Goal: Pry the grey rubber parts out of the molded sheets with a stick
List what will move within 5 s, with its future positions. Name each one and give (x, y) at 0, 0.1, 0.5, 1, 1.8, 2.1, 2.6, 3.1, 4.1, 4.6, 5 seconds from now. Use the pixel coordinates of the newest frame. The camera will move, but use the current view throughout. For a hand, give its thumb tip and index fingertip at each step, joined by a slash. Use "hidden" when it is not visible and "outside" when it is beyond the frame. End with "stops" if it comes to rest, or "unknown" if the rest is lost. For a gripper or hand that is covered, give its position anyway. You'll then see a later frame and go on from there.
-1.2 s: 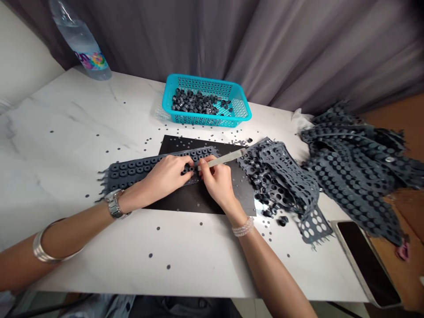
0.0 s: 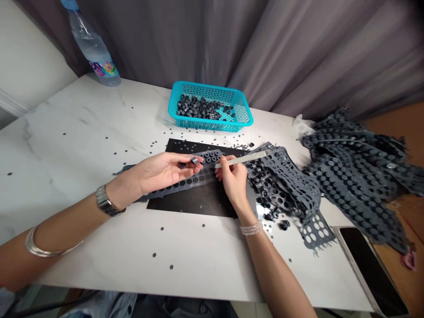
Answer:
flat metal stick: (241, 159) (242, 160) (230, 161) (223, 164) (243, 158) (243, 159) (224, 163) (219, 164) (234, 161) (223, 164) (217, 166)
grey molded rubber sheet: (176, 180) (176, 180) (176, 180) (164, 168) (174, 183) (174, 183) (174, 183) (167, 166) (177, 183) (177, 183) (181, 168)
small grey rubber parts: (189, 163) (187, 165) (177, 165) (179, 164) (182, 162) (182, 163) hidden hidden (179, 165) (174, 159) (170, 154)
left hand: (191, 161)/(199, 158) (189, 159)/(197, 158) (189, 155)/(194, 156) (194, 174)/(194, 171) (188, 158)/(191, 157) (188, 158)/(195, 158) (188, 164)/(197, 162) (191, 175)/(191, 175) (185, 159)/(192, 159) (184, 162)/(193, 166) (188, 177)/(189, 176)
right hand: (222, 156)/(218, 166) (222, 156)/(217, 167) (209, 161)/(206, 170) (203, 164)/(202, 175) (224, 156)/(220, 165) (225, 156)/(220, 164) (202, 163)/(201, 173) (199, 165)/(198, 176) (213, 159)/(210, 170) (201, 164)/(201, 175) (198, 166)/(197, 179)

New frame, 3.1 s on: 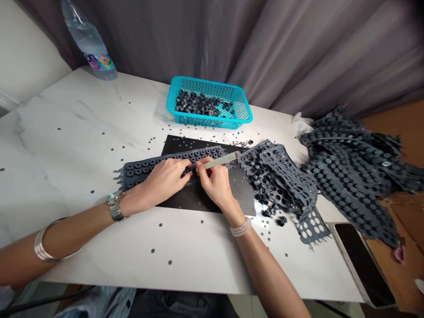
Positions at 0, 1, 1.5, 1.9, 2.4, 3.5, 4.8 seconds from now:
flat metal stick: (219, 161) (233, 158) (223, 161) (217, 163) (218, 162) (259, 155) (227, 163)
grey molded rubber sheet: (166, 163) (176, 179) (176, 179) (180, 164) (182, 170) (182, 170) (196, 168)
small grey rubber parts: hidden (178, 162) (173, 156) (169, 150) (163, 142) hidden hidden
left hand: (190, 172)/(189, 172) (184, 155)/(191, 155) (183, 159)/(192, 163) (187, 173)/(188, 172) (182, 149)/(181, 149) (198, 62)/(198, 73) (196, 174)/(199, 173)
right hand: (198, 162)/(197, 173) (212, 156)/(210, 167) (200, 161)/(200, 172) (197, 163)/(196, 175) (198, 161)/(196, 171) (239, 151)/(235, 161) (207, 163)/(205, 173)

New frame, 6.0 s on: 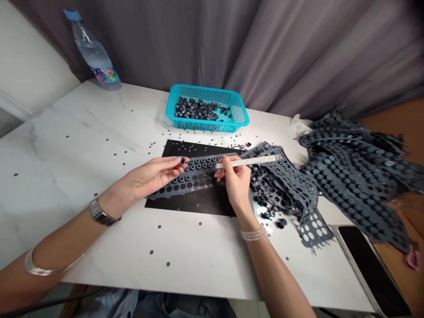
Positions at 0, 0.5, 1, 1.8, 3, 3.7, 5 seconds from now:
flat metal stick: (248, 162) (241, 163) (220, 167) (219, 166) (240, 163) (213, 169) (234, 165)
small grey rubber parts: (183, 161) (184, 161) (183, 161) (181, 160) (176, 171) hidden (167, 170)
left hand: (181, 162)/(186, 160) (178, 160)/(187, 160) (187, 174)/(189, 169) (182, 163)/(184, 164) (183, 167)/(185, 165) (182, 179)/(185, 178) (173, 164)/(181, 164)
right hand: (226, 156)/(221, 164) (219, 158)/(215, 168) (199, 168)/(200, 182) (199, 166)/(198, 177) (217, 158)/(214, 167) (192, 171)/(193, 185) (211, 161)/(210, 168)

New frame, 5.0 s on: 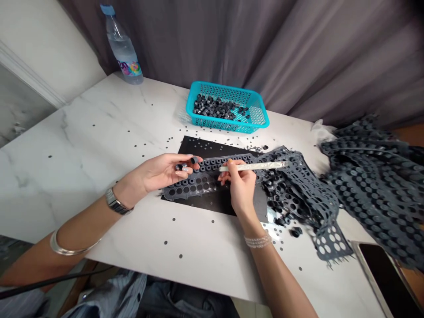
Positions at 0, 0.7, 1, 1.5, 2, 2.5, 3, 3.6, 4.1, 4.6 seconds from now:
flat metal stick: (253, 166) (226, 170) (225, 170) (222, 171) (232, 169) (246, 165) (223, 171) (217, 173) (220, 170) (229, 165)
small grey rubber parts: (185, 165) hidden hidden hidden (178, 157) (180, 159) hidden hidden (169, 159) (173, 157)
left hand: (191, 159)/(199, 160) (191, 164)/(197, 166) (192, 183)/(192, 180) (190, 181)/(192, 183) (185, 154)/(187, 154) (183, 154)/(191, 152) (185, 164)/(194, 164) (184, 182)/(187, 183) (178, 154)/(179, 155) (177, 149)/(184, 149)
right hand: (229, 159)/(226, 167) (204, 169)/(203, 183) (202, 170)/(202, 185) (201, 172)/(198, 183) (210, 165)/(206, 176) (222, 157)/(217, 167) (201, 170)/(198, 181) (196, 173)/(194, 185) (199, 168)/(195, 176) (208, 159)/(203, 166)

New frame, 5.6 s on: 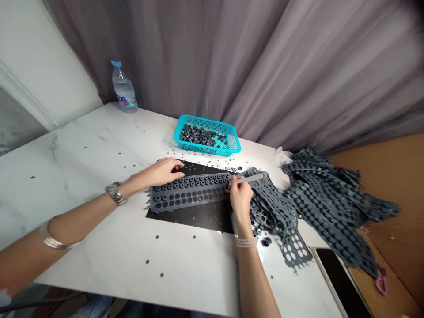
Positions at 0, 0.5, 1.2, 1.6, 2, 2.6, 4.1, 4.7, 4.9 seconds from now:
flat metal stick: (248, 179) (241, 183) (200, 189) (196, 188) (215, 184) (199, 186) (216, 183) (220, 181) (232, 179)
small grey rubber parts: hidden hidden hidden (172, 197) (163, 177) (149, 183) (153, 180) hidden hidden
left hand: (183, 175)/(185, 167) (182, 184)/(183, 186) (170, 195)/(173, 196) (170, 195)/(171, 196) (160, 178)/(166, 175) (160, 177)/(155, 184) (158, 177)/(163, 176) unknown
right hand: (235, 175)/(231, 181) (223, 175)/(219, 178) (181, 187)/(179, 198) (179, 187)/(177, 198) (197, 179)/(193, 185) (179, 183)/(176, 192) (200, 175)/(198, 181) (203, 174)/(200, 180) (214, 172)/(210, 177)

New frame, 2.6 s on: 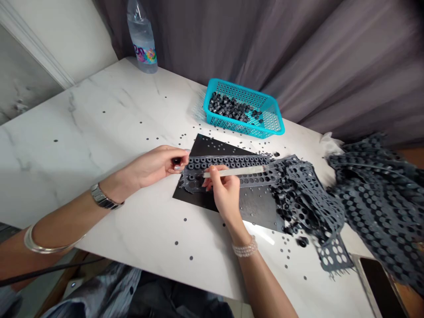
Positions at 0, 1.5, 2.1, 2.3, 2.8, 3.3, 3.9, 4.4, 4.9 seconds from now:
flat metal stick: (235, 171) (258, 170) (263, 168) (280, 169) (326, 188) (296, 181) (277, 174) stops
grey molded rubber sheet: (225, 171) (225, 171) (225, 171) (225, 171) (224, 168) (212, 168) (195, 168) (197, 169) (207, 181)
left hand: (189, 156)/(184, 164) (187, 154)/(192, 154) unknown
right hand: (212, 165)/(206, 174) (237, 158)/(233, 165) (241, 157)/(234, 163) (256, 156)/(248, 162) (315, 165)/(303, 167) (280, 168)/(268, 173) (259, 169)/(252, 177) stops

